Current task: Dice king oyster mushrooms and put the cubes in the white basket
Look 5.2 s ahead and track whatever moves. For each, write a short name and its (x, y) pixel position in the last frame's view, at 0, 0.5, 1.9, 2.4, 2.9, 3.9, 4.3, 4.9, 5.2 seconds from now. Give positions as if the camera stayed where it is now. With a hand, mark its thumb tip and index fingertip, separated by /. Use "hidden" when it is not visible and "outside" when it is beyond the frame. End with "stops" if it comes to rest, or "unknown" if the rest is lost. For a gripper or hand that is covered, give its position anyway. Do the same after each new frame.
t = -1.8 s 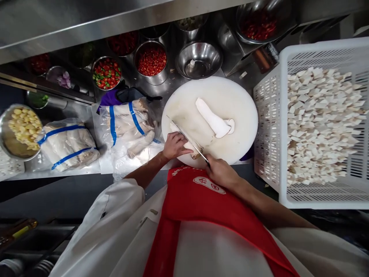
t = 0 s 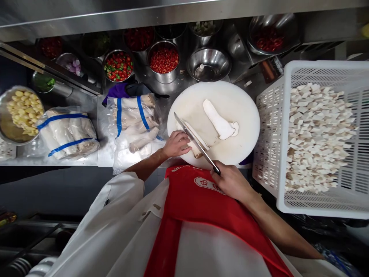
steel cleaver with black handle: (195, 140) hidden (242, 149) (251, 155) (266, 165) (212, 135) (206, 132) (200, 126) (200, 132)
king oyster mushroom slab cut into strips: (193, 142) (192, 142) (195, 139) (197, 130) (206, 116) stops
long flat king oyster mushroom slice: (218, 119) (218, 119) (218, 119) (218, 119) (226, 125) (195, 130) (194, 129) (192, 127) (191, 127)
left hand: (190, 148)/(189, 143) (191, 149)/(188, 144) (189, 145)/(202, 137) (195, 136)/(201, 125) (221, 132)/(227, 121) (194, 150)/(198, 133) (196, 143)/(196, 137) (195, 142)/(194, 140) (196, 141)/(195, 141)

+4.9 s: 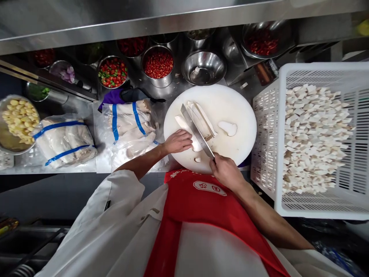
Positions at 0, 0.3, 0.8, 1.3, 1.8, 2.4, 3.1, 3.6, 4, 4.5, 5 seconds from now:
steel cleaver with black handle: (197, 132) (197, 137) (186, 129) (246, 124) (267, 155) (252, 142) (238, 136) (265, 145) (253, 141) (246, 137) (245, 134)
long flat king oyster mushroom slice: (189, 132) (187, 132) (189, 132) (191, 123) (197, 124) stops
small king oyster mushroom offcut: (228, 129) (228, 129) (228, 129) (236, 126) (243, 124) (234, 129) (234, 127) (235, 130) (233, 126) stops
left hand: (192, 147)/(191, 145) (192, 147)/(192, 145) (190, 148)/(190, 146) (206, 137)/(207, 135) (237, 128)/(243, 129) (236, 135)/(237, 136) (231, 135)/(230, 136) (229, 131)/(239, 130) (230, 131)/(232, 125) (227, 129)/(227, 128) (224, 130)/(222, 128)
right hand: (211, 159)/(210, 159) (209, 162)/(209, 165) (201, 158)/(198, 155) (240, 162)/(235, 158) (257, 182)/(252, 183) (264, 173)/(257, 169) (248, 168)/(242, 164) (264, 176)/(257, 170) (257, 173)/(251, 165) (252, 165)/(246, 161) (253, 165)/(247, 159)

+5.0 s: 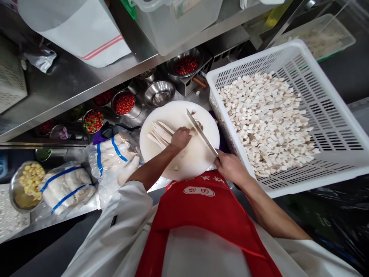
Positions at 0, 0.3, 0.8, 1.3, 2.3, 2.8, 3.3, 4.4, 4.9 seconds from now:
steel cleaver with black handle: (202, 134) (200, 136) (198, 135) (208, 151) (192, 140) (194, 137) (186, 145) (178, 133) (174, 132)
king oyster mushroom slab cut into strips: (161, 133) (161, 133) (161, 133) (161, 133) (165, 135) (168, 141) (156, 144) (167, 139) (165, 140)
left hand: (190, 135)/(189, 134) (189, 136)/(188, 136) (188, 135)/(186, 136) (178, 172)/(180, 170) (179, 127)/(180, 127) (167, 152)/(178, 136) (164, 151)/(159, 136) (176, 146)/(167, 132) (177, 145)/(167, 132)
right hand: (216, 158)/(213, 154) (217, 159)/(213, 157) (213, 161)/(208, 152) (222, 179)/(215, 169) (206, 162)/(200, 154) (207, 161)/(201, 156) (203, 164)/(197, 161) (194, 152)/(193, 150) (190, 151)/(189, 149)

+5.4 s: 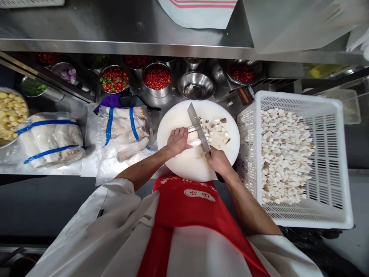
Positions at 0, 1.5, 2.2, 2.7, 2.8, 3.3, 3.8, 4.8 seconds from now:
steel cleaver with black handle: (198, 129) (191, 134) (183, 131) (181, 132) (181, 131) (179, 134) (178, 143) (201, 134)
king oyster mushroom slab cut into strips: (190, 136) (180, 140) (179, 142) (177, 145) (176, 146) (174, 149) (172, 148) hidden
pile of diced mushroom cubes: (216, 130) (216, 130) (216, 130) (216, 130) (216, 130) (216, 130) (216, 130) (190, 131)
left hand: (192, 147)/(187, 129) (182, 149)/(177, 133) (182, 150)/(179, 137) (177, 149)/(177, 142) (177, 149)/(176, 142) (175, 149)/(176, 147) (173, 149)/(175, 148) (183, 149)/(177, 137)
right hand: (208, 154)/(207, 153) (201, 159)/(200, 160) (194, 154)/(193, 155) (192, 157)/(191, 157) (193, 156)/(192, 156) (189, 159)/(189, 159) (190, 167)/(189, 167) (205, 175)/(205, 157)

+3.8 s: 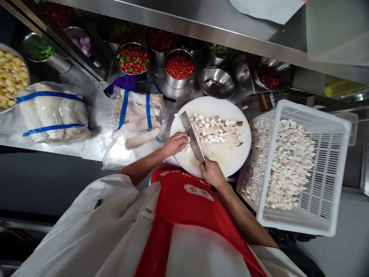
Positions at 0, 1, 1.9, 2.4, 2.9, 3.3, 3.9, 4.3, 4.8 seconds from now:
steel cleaver with black handle: (192, 138) (222, 133) (234, 154) (252, 180) (245, 182) (235, 167) (241, 149) (347, 163) (334, 189)
pile of diced mushroom cubes: (213, 129) (204, 130) (223, 139) (213, 133) (215, 137) (216, 143) (217, 139) (310, 149) (250, 137)
left hand: (187, 143)/(189, 143) (197, 145)/(193, 132) (232, 136)/(232, 132) (228, 121)/(227, 114) (228, 146)/(229, 137) (231, 153)/(236, 141) (239, 131)/(236, 125) (339, 141)/(323, 130) (309, 150)/(306, 145)
right hand: (202, 164)/(199, 164) (219, 173)/(221, 156) (236, 182)/(229, 166) (246, 214)/(243, 199) (229, 209)/(229, 205) (215, 183)/(216, 182) (230, 170)/(230, 168) (317, 187)/(312, 184) (324, 214)/(322, 218)

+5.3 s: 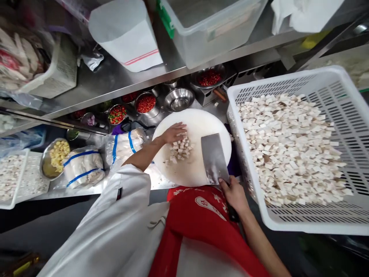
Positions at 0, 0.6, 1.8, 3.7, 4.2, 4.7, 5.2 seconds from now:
steel cleaver with black handle: (214, 159) (179, 147) (353, 158) hidden hidden (188, 149) (205, 149)
pile of diced mushroom cubes: (180, 148) (166, 147) hidden hidden hidden hidden hidden
whole king oyster mushroom: (131, 160) (131, 160) (131, 160) (131, 160) (139, 176) (149, 199) (178, 144)
left hand: (186, 134)/(185, 132) (179, 134)/(182, 132) (312, 111)/(309, 107) (145, 183)/(148, 190) unknown
right hand: (220, 178)/(225, 182) (173, 164)/(179, 166) (347, 192)/(356, 195) unknown

